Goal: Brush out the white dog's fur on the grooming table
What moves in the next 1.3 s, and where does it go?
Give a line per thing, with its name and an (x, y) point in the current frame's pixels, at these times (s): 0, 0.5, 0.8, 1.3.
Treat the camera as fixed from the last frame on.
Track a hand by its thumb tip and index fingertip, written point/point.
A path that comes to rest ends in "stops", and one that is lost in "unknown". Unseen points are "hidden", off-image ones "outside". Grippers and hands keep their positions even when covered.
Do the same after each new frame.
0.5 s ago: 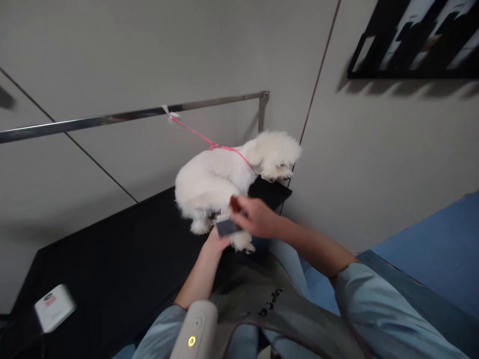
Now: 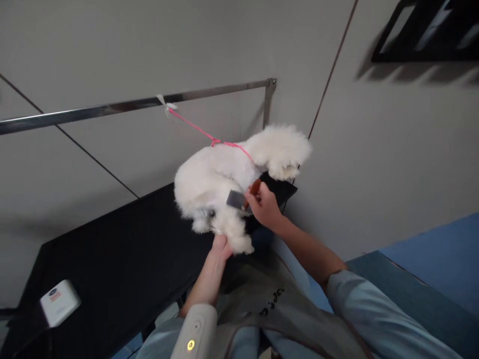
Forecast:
slicker brush with brown handle: (242, 198) (240, 187) (233, 180) (233, 184)
right hand: (242, 198)/(244, 195) (239, 190)/(240, 189) (228, 191)/(230, 189) (230, 192)/(232, 190)

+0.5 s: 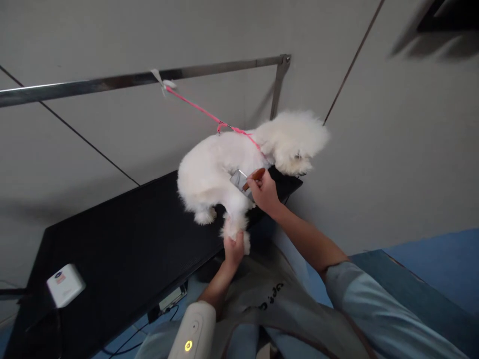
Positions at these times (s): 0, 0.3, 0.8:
slicker brush with brown handle: (245, 181) (238, 173) (237, 177)
left hand: (242, 229)/(235, 220) (246, 235)/(239, 225) (225, 233)/(230, 239)
right hand: (243, 184)/(245, 182) (232, 184)/(234, 182) (234, 185)/(236, 183)

